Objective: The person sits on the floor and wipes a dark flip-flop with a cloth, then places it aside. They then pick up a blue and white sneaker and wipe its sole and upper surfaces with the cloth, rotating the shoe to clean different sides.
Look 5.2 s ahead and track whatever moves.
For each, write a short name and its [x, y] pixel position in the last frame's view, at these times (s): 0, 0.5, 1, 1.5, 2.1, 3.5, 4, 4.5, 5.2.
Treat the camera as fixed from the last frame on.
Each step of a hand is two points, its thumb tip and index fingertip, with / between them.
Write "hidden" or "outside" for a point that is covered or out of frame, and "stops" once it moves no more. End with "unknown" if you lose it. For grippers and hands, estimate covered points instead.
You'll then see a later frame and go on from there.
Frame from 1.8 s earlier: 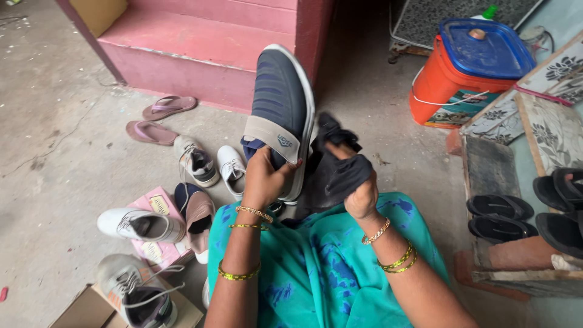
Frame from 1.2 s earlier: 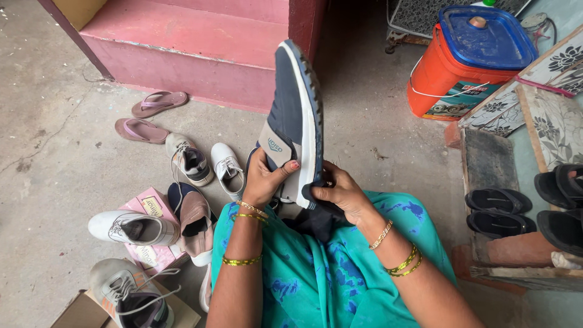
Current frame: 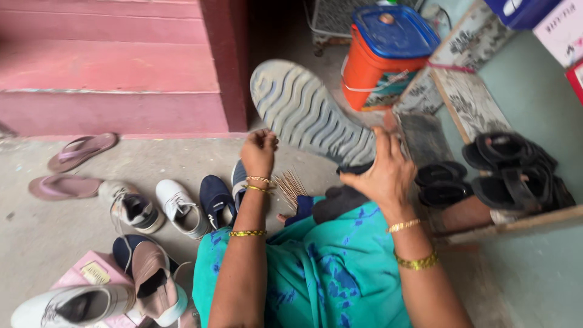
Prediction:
navy and grey sneaker with white sole edge: [312, 114] [331, 90] [318, 99] [328, 101] [320, 100] [205, 23] [215, 89] [231, 126] [199, 138]
black cloth: [342, 196] [347, 187] [339, 192] [337, 195] [330, 195] [265, 55] [283, 162] [271, 185] [243, 155]
left hand: [272, 131]/[266, 132] [292, 136]/[295, 127] [303, 145]/[285, 125] [290, 135]/[286, 132] [298, 148]/[294, 130] [246, 148]/[217, 138] [217, 127]/[223, 124] [233, 137]/[248, 145] [193, 142]/[213, 135]
right hand: [344, 173]/[376, 128] [351, 159]/[396, 119] [338, 165]/[369, 126] [339, 165]/[360, 137] [325, 168]/[350, 139] [259, 48]/outside [265, 140]/[262, 101] [254, 140]/[274, 118] [247, 176]/[232, 158]

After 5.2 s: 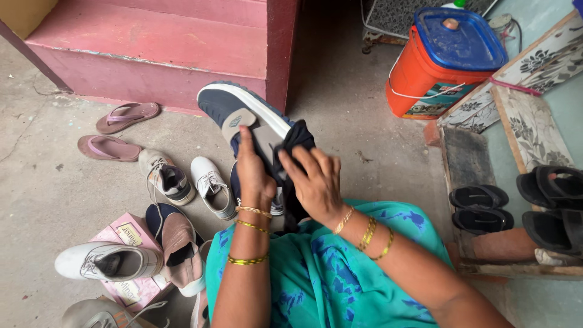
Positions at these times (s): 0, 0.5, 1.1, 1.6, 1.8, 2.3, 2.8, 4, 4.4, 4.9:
navy and grey sneaker with white sole edge: [248, 126] [245, 117] [241, 128] [222, 132] [220, 136] [253, 122] [281, 132] [284, 129] [301, 152] [290, 143]
black cloth: [293, 150] [279, 153] [287, 142] [271, 164] [282, 169] [305, 151] [333, 113] [322, 159] [342, 110] [313, 154]
left hand: [242, 130]/[261, 124] [241, 132]/[261, 122] [249, 130]/[262, 123] [205, 130]/[225, 121] [193, 128]/[217, 114] [251, 130]/[260, 126] [285, 151]/[295, 152] [298, 178]/[296, 156] [320, 189]/[319, 163] [302, 182]/[307, 169]
right hand: [294, 172]/[282, 152] [279, 169]/[271, 142] [280, 162]/[273, 134] [280, 179]/[267, 161] [307, 162]/[300, 153] [310, 173]/[298, 152] [310, 134]/[309, 111] [308, 190]/[295, 173] [324, 127]/[320, 111] [301, 179]/[291, 165]

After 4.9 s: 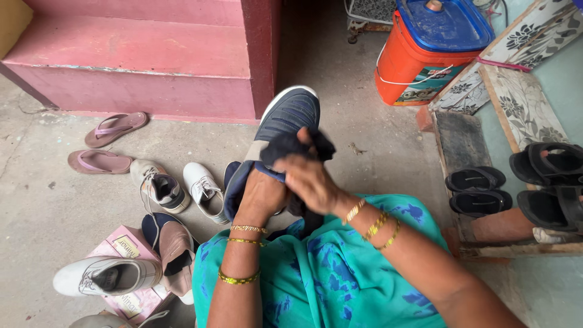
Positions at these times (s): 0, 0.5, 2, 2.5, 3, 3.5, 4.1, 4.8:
navy and grey sneaker with white sole edge: [276, 141] [274, 152] [267, 153] [237, 165] [245, 164] [240, 158] [258, 147] [204, 145]
black cloth: [299, 150] [324, 102] [329, 111] [274, 157] [301, 119] [267, 160] [293, 214] [425, 142]
left hand: [292, 179]/[295, 166] [291, 173]/[293, 158] [264, 155]/[284, 143] [283, 167]/[275, 154] [280, 165]/[275, 158] [278, 162]/[273, 150] [291, 169]/[288, 154] [234, 151]/[240, 147]
right hand: [289, 176]/[278, 164] [303, 120]/[304, 99] [317, 118]/[312, 107] [273, 181]/[262, 170] [292, 135]/[285, 118] [265, 197]/[257, 184] [291, 144]/[285, 127] [506, 159]/[534, 98]

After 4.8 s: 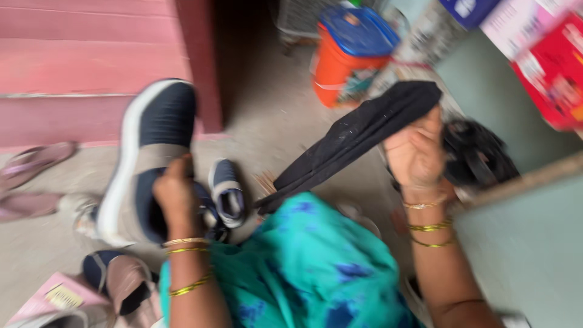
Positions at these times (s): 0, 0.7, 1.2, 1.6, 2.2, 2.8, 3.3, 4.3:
navy and grey sneaker with white sole edge: [148, 159] [186, 157] [212, 155] [200, 150] [190, 157] [192, 155] [200, 156] [183, 159]
black cloth: [355, 132] [417, 277] [354, 285] [360, 289] [365, 282] [362, 277] [361, 285] [370, 266]
right hand: [420, 140]/[433, 86] [412, 264]/[437, 232] [342, 244]/[340, 235] [342, 244]/[341, 243] [344, 246]/[348, 252] [349, 235]/[354, 237] [345, 232]/[349, 242] [357, 243]/[365, 246]

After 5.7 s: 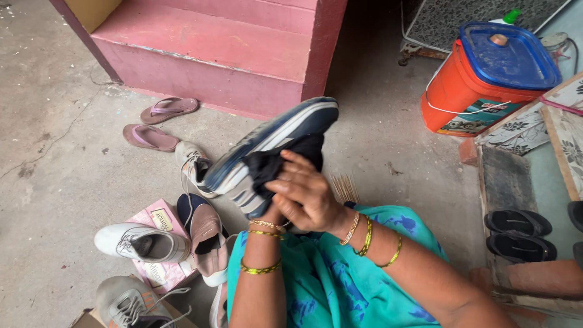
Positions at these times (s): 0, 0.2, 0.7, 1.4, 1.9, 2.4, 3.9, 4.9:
navy and grey sneaker with white sole edge: [260, 153] [258, 157] [275, 161] [264, 156] [270, 150] [271, 166] [284, 142] [290, 168]
black cloth: [281, 162] [288, 147] [334, 140] [321, 162] [343, 149] [299, 154] [310, 211] [324, 220]
left hand: [297, 166]/[297, 155] [297, 168]/[297, 159] [315, 165]/[311, 153] [304, 166]/[302, 161] [309, 156]/[307, 147] [315, 172]/[310, 152] [233, 149]/[274, 133] [338, 182]/[336, 169]
right hand: [282, 193]/[274, 182] [296, 172]/[294, 165] [330, 142]/[329, 134] [338, 135]/[336, 136] [363, 131]/[378, 100] [309, 166]/[304, 151] [300, 174]/[292, 164] [322, 172]/[307, 174]

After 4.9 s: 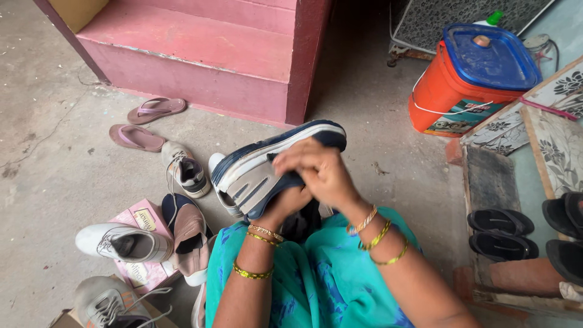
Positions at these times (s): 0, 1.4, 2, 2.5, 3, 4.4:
navy and grey sneaker with white sole edge: [269, 164] [270, 161] [287, 139] [301, 140] [279, 148] [284, 136]
black cloth: [301, 214] [308, 208] [317, 206] [332, 198] [303, 189] [294, 199]
left hand: [317, 177]/[315, 164] [318, 179]/[310, 165] [317, 196]/[313, 181] [320, 174]/[314, 175] [246, 137]/[265, 132] [265, 140]/[283, 139]
right hand: [298, 167]/[282, 168] [329, 144]/[315, 135] [316, 151]/[306, 143] [337, 133]/[336, 121] [313, 146]/[318, 138] [303, 154]/[303, 145]

